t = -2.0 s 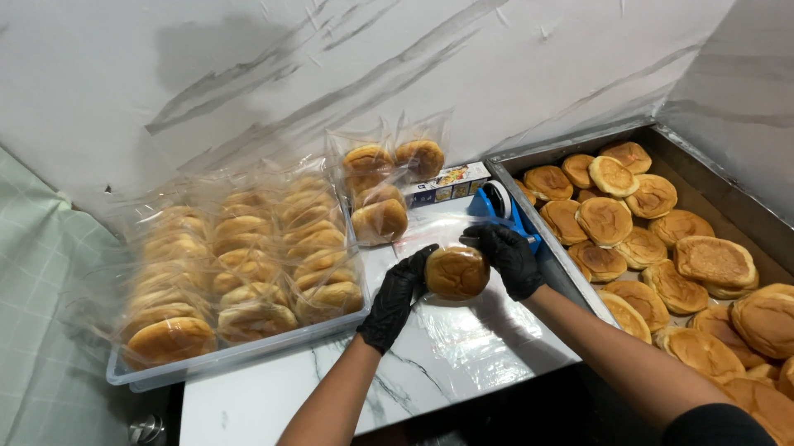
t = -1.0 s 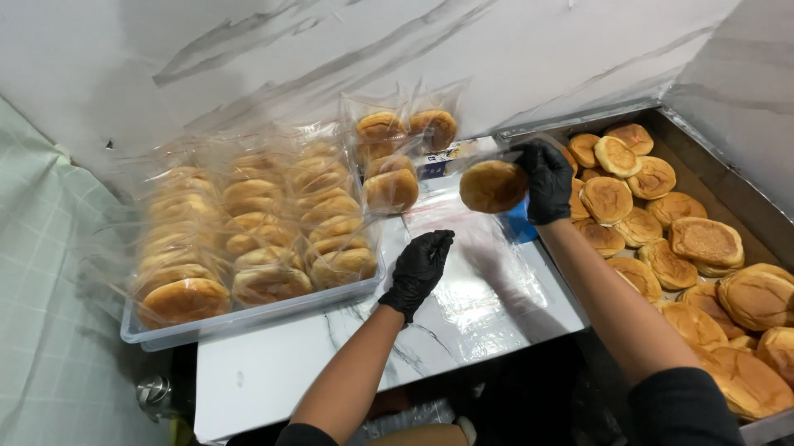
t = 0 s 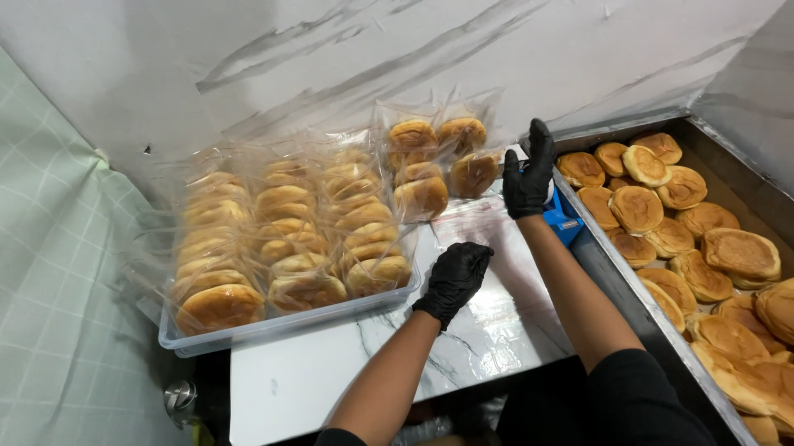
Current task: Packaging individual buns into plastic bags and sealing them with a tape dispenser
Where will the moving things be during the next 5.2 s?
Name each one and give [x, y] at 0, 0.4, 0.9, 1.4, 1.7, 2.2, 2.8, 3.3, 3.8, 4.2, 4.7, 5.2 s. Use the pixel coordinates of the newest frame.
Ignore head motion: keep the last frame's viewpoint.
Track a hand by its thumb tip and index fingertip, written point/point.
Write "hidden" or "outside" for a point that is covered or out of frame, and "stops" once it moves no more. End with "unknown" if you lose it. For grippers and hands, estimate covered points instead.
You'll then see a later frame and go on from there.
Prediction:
clear plastic bag: hidden hidden [494, 262] [515, 242] [506, 257] [502, 268] [515, 273] [515, 273] [510, 274] [518, 276] [516, 271] [526, 279]
left hand: [490, 255]/[491, 251] [491, 256]/[490, 248] [496, 263]/[482, 241] [486, 246]/[482, 210] [486, 238]/[478, 213] [487, 243]/[475, 219] [503, 258]/[498, 247] [494, 244]/[491, 245] [492, 242]/[486, 254] [504, 249]/[499, 240] [496, 248]/[487, 240] [514, 241]/[534, 239]
right hand: [509, 147]/[534, 124] [468, 176]/[472, 158] [521, 274]/[509, 247] [536, 239]/[559, 199] [536, 236]/[531, 228] [524, 248]/[517, 242] [534, 238]/[531, 233] [538, 237]/[537, 227] [532, 241]/[528, 239] [539, 238]/[534, 245] [532, 246]/[538, 226] [511, 289]/[539, 218]

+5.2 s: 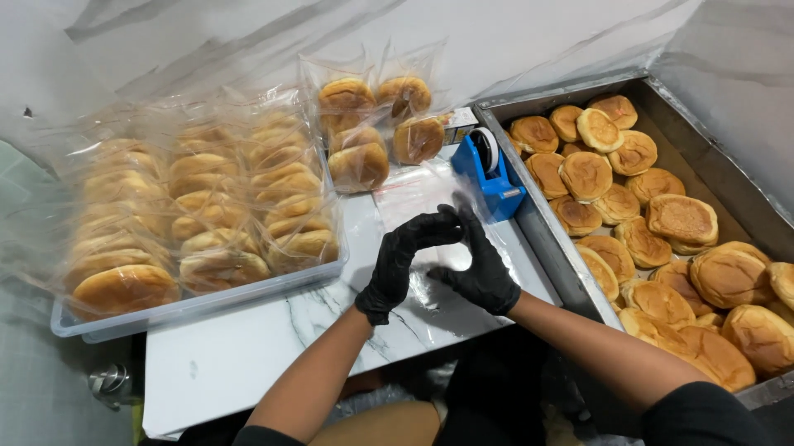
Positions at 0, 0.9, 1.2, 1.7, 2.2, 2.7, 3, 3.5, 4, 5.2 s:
round golden bun: [599, 130] [599, 130] [599, 130] [599, 130] [599, 130] [599, 130] [599, 130] [601, 119] [581, 149] [561, 133]
left hand: [422, 218]/[448, 214] [430, 218]/[422, 201] [424, 214]/[423, 208] [411, 207]/[418, 213] [413, 212]/[413, 211] [411, 211]/[413, 213] [405, 211]/[411, 215] [406, 207]/[415, 218] [403, 206]/[413, 216] [415, 216]/[417, 218]
right hand: [431, 267]/[461, 191] [474, 206]/[470, 200] [475, 209]/[475, 205] [476, 212]/[477, 210] [474, 208]/[472, 205] [475, 206]/[470, 213] [476, 203]/[471, 190] [578, 134]/[587, 135] [575, 134]/[590, 125] [576, 121]/[597, 116]

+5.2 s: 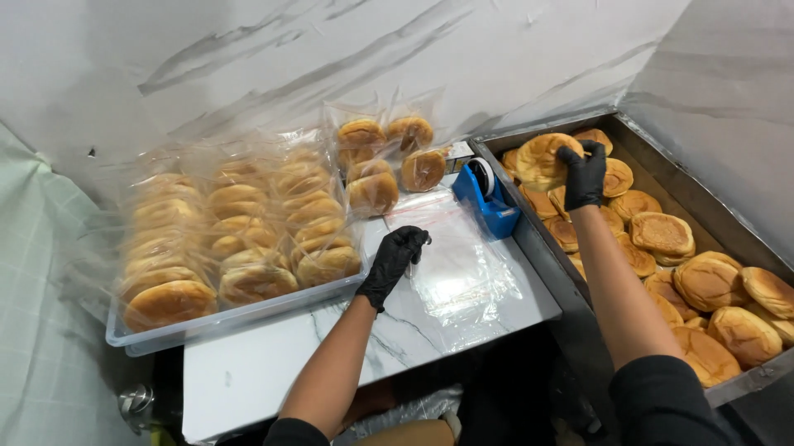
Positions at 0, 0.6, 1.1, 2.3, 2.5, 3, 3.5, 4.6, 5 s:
clear plastic bag: [455, 270] [460, 269] [464, 270] [453, 249] [455, 251] [448, 259] stops
round golden bun: [547, 160] [461, 203] [462, 205] [450, 232] [453, 241] [447, 252] [438, 238] [444, 248] [439, 255]
left hand: [425, 234]/[427, 237] [431, 236]/[439, 244] [436, 234]/[445, 242] [416, 225]/[416, 229] [419, 228]/[418, 230] [433, 237]/[420, 235] [419, 223]/[402, 230] [429, 228]/[416, 234] [427, 227]/[420, 231]
right hand: [560, 149]/[577, 145] [470, 199]/[471, 188] [468, 201]/[471, 180] [453, 236]/[445, 198] [454, 231]/[443, 205] [448, 235]/[442, 213] [455, 227]/[452, 210] [456, 229]/[456, 221] [455, 223]/[456, 221]

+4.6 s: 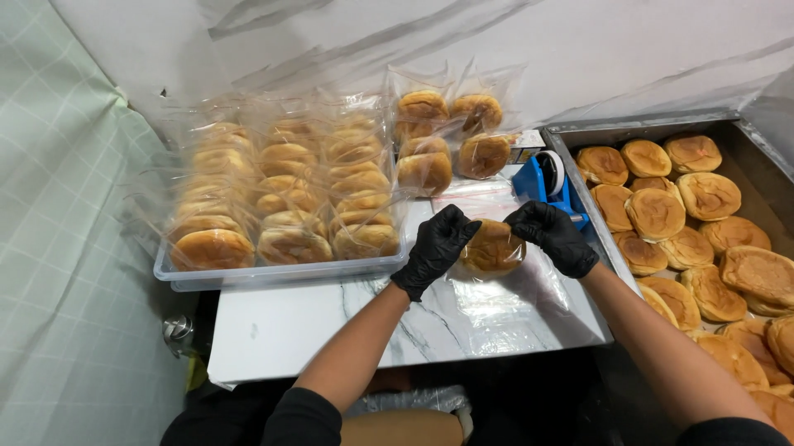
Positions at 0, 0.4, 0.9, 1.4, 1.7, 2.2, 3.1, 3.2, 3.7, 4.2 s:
clear plastic bag: [491, 256] [487, 260] [493, 250] [491, 254] [504, 257] [512, 255] [500, 213] [500, 213] [497, 208] [489, 205]
round golden bun: [491, 248] [484, 255] [490, 246] [487, 260] [504, 267] [510, 265] [483, 230] [483, 230] [480, 224] [479, 220]
left hand: [479, 224]/[463, 227] [477, 222]/[468, 225] [482, 221]/[475, 221] [480, 221]/[474, 217] [482, 224]/[467, 202] [496, 269]/[493, 230] [471, 220]/[461, 204] [471, 220]/[460, 204] [466, 218]/[456, 201] [467, 215]/[456, 197]
right hand: [509, 229]/[510, 221] [510, 223]/[510, 220] [526, 218]/[527, 212] [531, 219]/[532, 215] [540, 217]/[539, 215] [551, 209]/[554, 208] [567, 186]/[575, 164] [570, 185]/[582, 162] [570, 192]/[556, 180] [520, 206]/[510, 208]

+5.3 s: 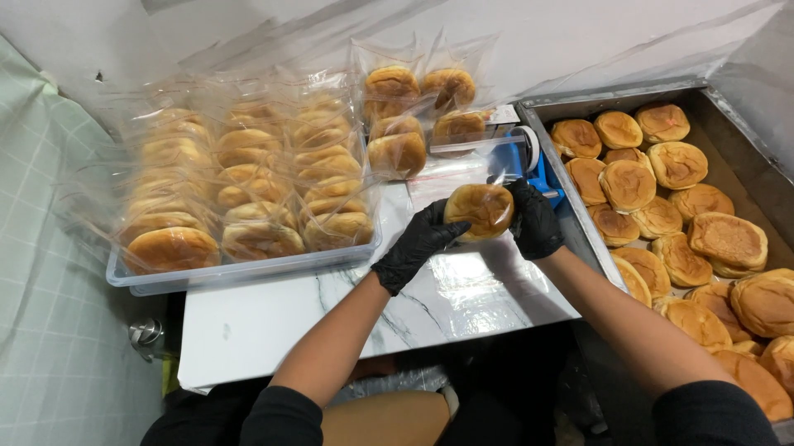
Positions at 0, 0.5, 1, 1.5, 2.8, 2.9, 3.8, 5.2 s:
clear plastic bag: [479, 195] [485, 187] [488, 188] [461, 170] [477, 174] [476, 175] [481, 176] [534, 147]
round golden bun: [479, 211] [481, 203] [486, 203] [462, 185] [473, 190] [472, 191] [478, 191] [519, 165]
left hand: [475, 223]/[466, 196] [458, 207]/[451, 193] [465, 207]/[462, 199] [452, 194]/[448, 184] [450, 195]/[447, 184] [456, 198]/[450, 185] [443, 193]/[440, 178] [435, 199]/[419, 177]
right hand: [500, 194]/[502, 177] [506, 183]/[500, 172] [511, 175]/[499, 166] [498, 186]/[499, 169] [484, 199]/[481, 184] [484, 198]/[480, 182] [491, 190]/[491, 175] [523, 164]/[525, 145]

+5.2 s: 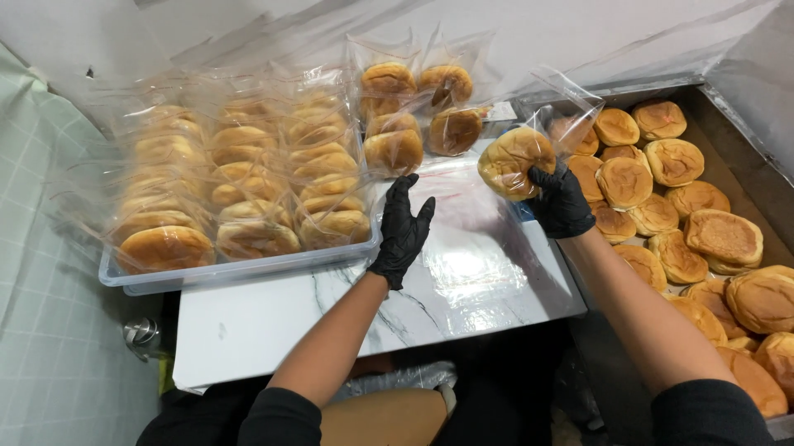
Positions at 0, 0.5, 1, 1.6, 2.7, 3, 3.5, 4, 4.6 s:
clear plastic bag: [531, 145] [524, 150] [497, 170] [515, 160] [464, 242] [472, 188] [388, 150] [390, 162] [392, 161]
round golden bun: [516, 164] [511, 169] [490, 186] [503, 178] [461, 249] [468, 204] [388, 156] [391, 167] [393, 166]
left hand: [432, 197]/[416, 176] [430, 197]/[399, 179] [422, 196]/[391, 189] [441, 211]/[417, 178] [404, 182]/[400, 164] [405, 195]/[392, 173] [409, 193]/[398, 169] [404, 198]/[399, 174] [410, 198]/[421, 182]
right hand: [521, 162]/[522, 143] [515, 162]/[517, 143] [494, 179]/[494, 163] [510, 169]/[507, 153] [458, 247]/[452, 230] [469, 207]/[469, 183] [391, 160]/[399, 145] [414, 163]/[426, 144] [441, 172]/[436, 169]

